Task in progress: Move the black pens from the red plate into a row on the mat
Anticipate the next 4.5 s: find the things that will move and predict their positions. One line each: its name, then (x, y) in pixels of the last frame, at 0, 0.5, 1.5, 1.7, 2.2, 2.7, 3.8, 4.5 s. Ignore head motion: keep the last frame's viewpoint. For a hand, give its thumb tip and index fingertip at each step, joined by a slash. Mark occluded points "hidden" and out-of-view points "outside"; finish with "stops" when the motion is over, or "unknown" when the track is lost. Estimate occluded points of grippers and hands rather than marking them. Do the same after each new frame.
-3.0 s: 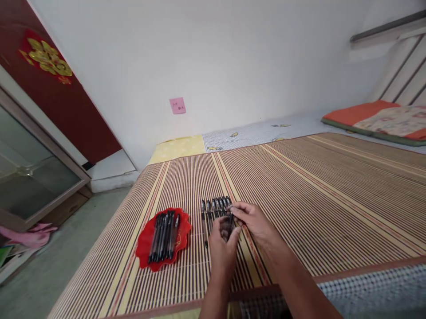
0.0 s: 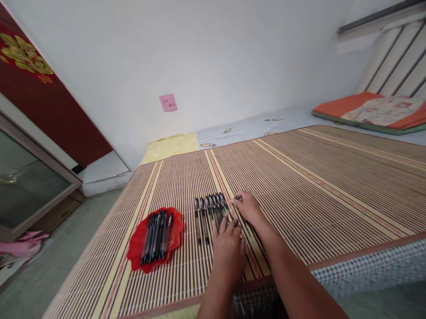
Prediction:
left hand: (241, 237)/(247, 226) (241, 236)/(244, 227) (242, 240)/(248, 228) (243, 241)/(248, 227) (243, 241)/(247, 228) (245, 243)/(245, 228) (209, 218)/(202, 215) (206, 219)/(204, 216)
right hand: (232, 200)/(233, 201) (235, 212)/(232, 210) (233, 209)/(226, 201) (233, 207)/(228, 199) (232, 208)/(227, 202) (233, 210)/(227, 204) (221, 228)/(216, 223) (233, 209)/(231, 207)

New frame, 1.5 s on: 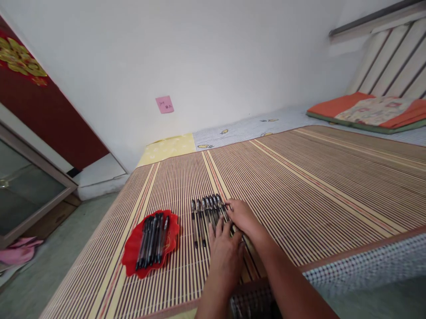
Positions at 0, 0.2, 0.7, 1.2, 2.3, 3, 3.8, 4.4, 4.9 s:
left hand: (239, 242)/(245, 230) (240, 243)/(245, 228) (240, 243)/(244, 230) (242, 245)/(243, 230) (205, 220)/(199, 218) (202, 222)/(201, 218) (205, 223)/(205, 218) (206, 222)/(206, 218) (192, 224)/(191, 220)
right hand: (230, 211)/(224, 203) (230, 208)/(225, 200) (229, 209)/(224, 204) (230, 211)/(224, 205) (217, 230)/(213, 225) (230, 210)/(229, 208) (229, 213)/(226, 211) (229, 212)/(225, 209) (229, 209)/(226, 208)

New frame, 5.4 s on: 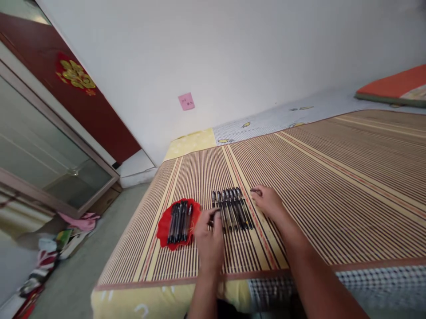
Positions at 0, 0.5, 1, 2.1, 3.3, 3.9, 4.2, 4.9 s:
black pen: (172, 223) (175, 214) (178, 209) (243, 210) (220, 212) (221, 213) (221, 213) (234, 209)
clear and black pen cap: hidden hidden (179, 201) (246, 194) (246, 187) (243, 191) stops
left hand: (215, 214)/(217, 211) (178, 218)/(176, 218) (180, 213)/(177, 216) (246, 205)/(245, 213) (222, 200)/(220, 204) (224, 201)/(222, 205) (224, 201)/(223, 206) (240, 208)/(234, 206)
right hand: (252, 192)/(249, 190) (255, 189)/(252, 188) (255, 188)/(252, 187) (244, 195)/(247, 196) (243, 185)/(246, 185) (242, 190)/(246, 191) (244, 189)/(247, 192) (236, 195)/(239, 197)

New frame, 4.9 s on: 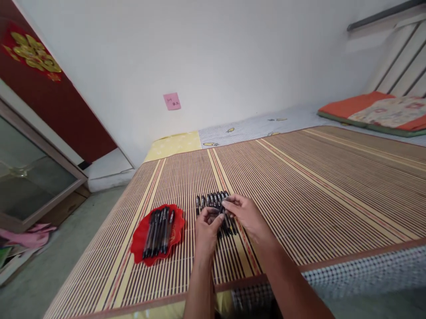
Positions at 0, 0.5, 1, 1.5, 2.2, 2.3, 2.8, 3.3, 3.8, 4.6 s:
black pen: (219, 215) (225, 215) (227, 226) (227, 230) (214, 228) (214, 227) (217, 224) (219, 218) hidden hidden
thin pen refill with black end: hidden hidden hidden (237, 206) (228, 204) (223, 203) (227, 208) (231, 231) (243, 219) (239, 221)
left hand: (224, 214)/(218, 213) (232, 215)/(225, 215) (229, 216)/(233, 224) (230, 216)/(233, 227) (216, 209)/(213, 218) (216, 208)/(213, 218) (217, 207)/(216, 213) (227, 211)/(228, 218) (215, 208)/(216, 214) (216, 211)/(218, 217)
right hand: (221, 201)/(223, 203) (229, 200)/(230, 202) (232, 204)/(232, 204) (239, 196)/(239, 196) (237, 191)/(237, 191) (227, 193)/(228, 195) (228, 192)/(227, 194) (224, 203)/(226, 205) (236, 203)/(241, 208) (241, 217)/(244, 219)

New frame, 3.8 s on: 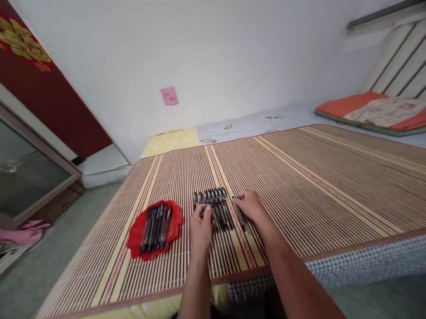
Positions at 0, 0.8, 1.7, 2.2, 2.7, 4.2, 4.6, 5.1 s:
right hand: (233, 199)/(238, 204) (237, 213)/(240, 214) (234, 210)/(238, 213) (237, 208)/(238, 212) (240, 211)/(240, 215) (235, 209)/(236, 212) (237, 206)/(238, 211) (239, 201)/(238, 204)

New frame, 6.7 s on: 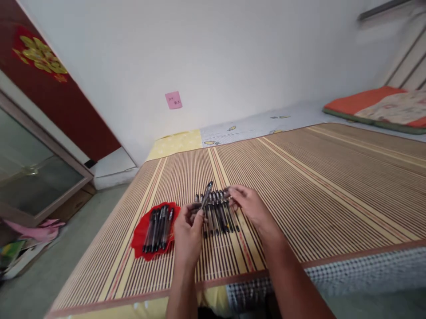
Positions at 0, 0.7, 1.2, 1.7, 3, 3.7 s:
black pen: (204, 200) (226, 218) (212, 221) (208, 223) (201, 218) (201, 218)
clear and black pen cap: (210, 187) (249, 187) (231, 198) (217, 207) (232, 193) (232, 194)
left hand: (204, 209)/(200, 207) (227, 217)/(228, 219) (216, 209)/(212, 213) (220, 210)/(215, 213) (205, 205)/(208, 211) (205, 205)/(208, 212)
right hand: (229, 189)/(226, 192) (247, 183)/(247, 185) (232, 193)/(227, 186) (217, 203)/(212, 193) (234, 191)/(231, 189) (233, 192)/(231, 190)

